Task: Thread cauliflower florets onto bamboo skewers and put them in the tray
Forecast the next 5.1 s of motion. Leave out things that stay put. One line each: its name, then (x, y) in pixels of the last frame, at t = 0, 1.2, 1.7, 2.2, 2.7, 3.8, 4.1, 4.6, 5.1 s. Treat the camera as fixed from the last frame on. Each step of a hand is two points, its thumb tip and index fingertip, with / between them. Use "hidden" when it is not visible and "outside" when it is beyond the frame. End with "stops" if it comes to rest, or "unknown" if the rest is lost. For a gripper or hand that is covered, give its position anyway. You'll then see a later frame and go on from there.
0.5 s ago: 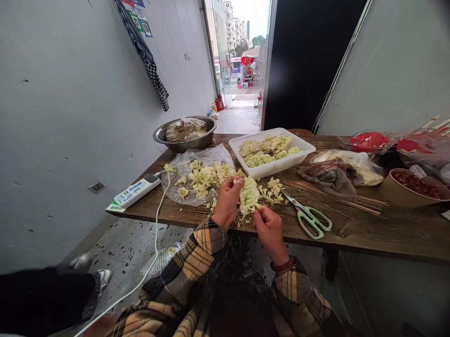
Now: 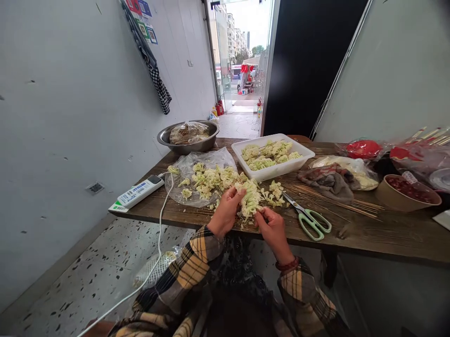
bamboo skewer of cauliflower florets: (249, 199) (223, 199) (225, 198) (235, 201) (240, 204) (243, 203) (239, 200) (236, 199) (256, 205)
green-handled scissors: (306, 215) (304, 214) (314, 226) (297, 243) (274, 239) (270, 234) (272, 235) (318, 219) (327, 215)
left hand: (247, 190)/(247, 189) (215, 190)/(214, 190) (217, 189)/(216, 190) (229, 192)/(228, 191) (234, 194)/(234, 193) (239, 193)/(240, 191) (235, 191)/(235, 190) (231, 189)/(232, 187) (255, 194)/(252, 194)
right hand: (255, 212)/(256, 223) (305, 222)/(309, 210) (321, 235)/(318, 224) (297, 251)/(294, 230) (274, 253)/(276, 228) (271, 245)/(269, 226) (275, 245)/(273, 226) (322, 226)/(319, 212) (266, 228)/(261, 226)

